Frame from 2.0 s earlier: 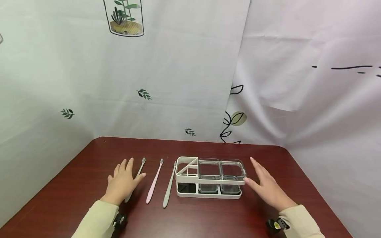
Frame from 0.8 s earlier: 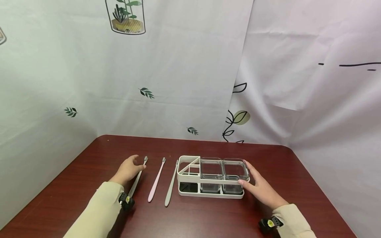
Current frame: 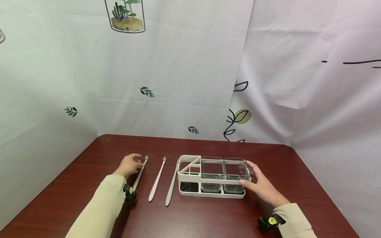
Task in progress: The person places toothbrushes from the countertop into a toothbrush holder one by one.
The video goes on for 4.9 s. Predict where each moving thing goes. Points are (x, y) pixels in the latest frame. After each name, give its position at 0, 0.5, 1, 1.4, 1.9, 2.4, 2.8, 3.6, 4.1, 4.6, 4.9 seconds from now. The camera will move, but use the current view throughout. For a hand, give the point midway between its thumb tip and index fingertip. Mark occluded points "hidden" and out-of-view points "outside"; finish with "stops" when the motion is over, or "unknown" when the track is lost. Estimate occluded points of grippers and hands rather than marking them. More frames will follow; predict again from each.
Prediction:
pale gray-green toothbrush: (139, 177) (139, 177) (139, 177) (140, 176) (138, 174) (139, 162) (145, 156) (156, 144) (164, 139) (175, 140) (181, 141)
left hand: (137, 163) (138, 165) (139, 167) (139, 167) (137, 166) (136, 153) (142, 142) (150, 128) (155, 125) (165, 126) (172, 129)

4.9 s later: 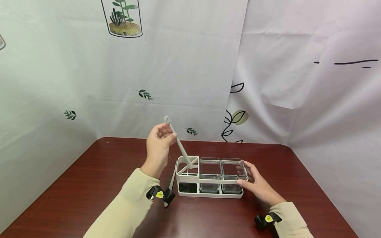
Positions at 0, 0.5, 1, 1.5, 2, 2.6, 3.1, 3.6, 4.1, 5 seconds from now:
pale gray-green toothbrush: (179, 142) (184, 148) (190, 157) (192, 162) (194, 165) (196, 167) stops
left hand: (169, 130) (176, 138) (184, 147) (188, 152) (191, 154) (194, 158) (194, 160) (194, 158) (187, 152) (160, 143)

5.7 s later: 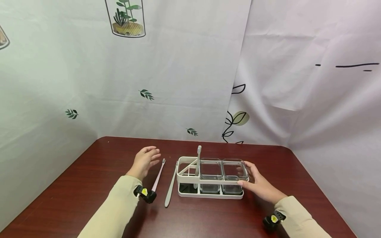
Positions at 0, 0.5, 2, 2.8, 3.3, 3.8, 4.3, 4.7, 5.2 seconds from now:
pink toothbrush: (157, 180) (157, 180) (158, 180) (158, 179) (159, 176) (160, 169) (162, 167) (165, 161) (171, 156)
left hand: (153, 150) (153, 156) (157, 167) (158, 167) (157, 164) (157, 157) (157, 150) (157, 144) (160, 138)

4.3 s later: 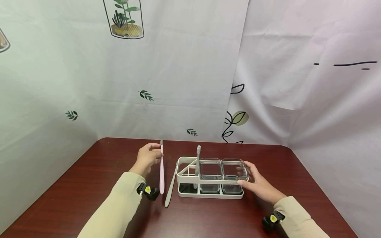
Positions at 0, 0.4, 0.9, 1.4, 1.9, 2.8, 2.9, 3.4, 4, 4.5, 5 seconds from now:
pink toothbrush: (162, 167) (164, 162) (170, 156) (172, 150) (177, 147) (190, 158) (190, 160) (190, 165) (191, 166) stops
left hand: (157, 151) (157, 144) (159, 139) (159, 135) (163, 134) (182, 145) (183, 147) (185, 152) (186, 155) stops

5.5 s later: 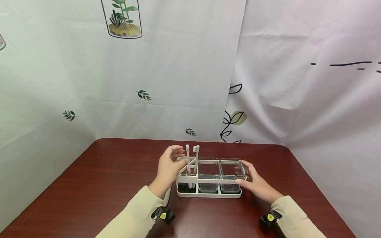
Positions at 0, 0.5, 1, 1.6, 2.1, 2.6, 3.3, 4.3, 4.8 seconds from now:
pale gray-green toothbrush: (168, 192) (168, 192) (168, 192) (168, 192) (168, 192) (168, 192) (170, 184) (167, 184) (165, 179)
left hand: (182, 156) (172, 149) (165, 149) (165, 157) (167, 164) (169, 168) (169, 171) (168, 170) (165, 164)

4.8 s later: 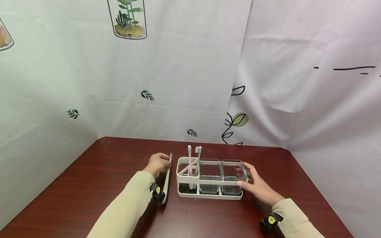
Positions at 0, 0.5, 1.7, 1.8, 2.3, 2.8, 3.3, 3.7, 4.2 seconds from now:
pale gray-green toothbrush: (167, 178) (165, 171) (174, 147) (176, 147) (181, 148) (187, 155) (190, 162) (191, 168) (192, 170)
left hand: (166, 164) (163, 155) (162, 129) (162, 129) (169, 134) (178, 142) (183, 150) (184, 155) (185, 159)

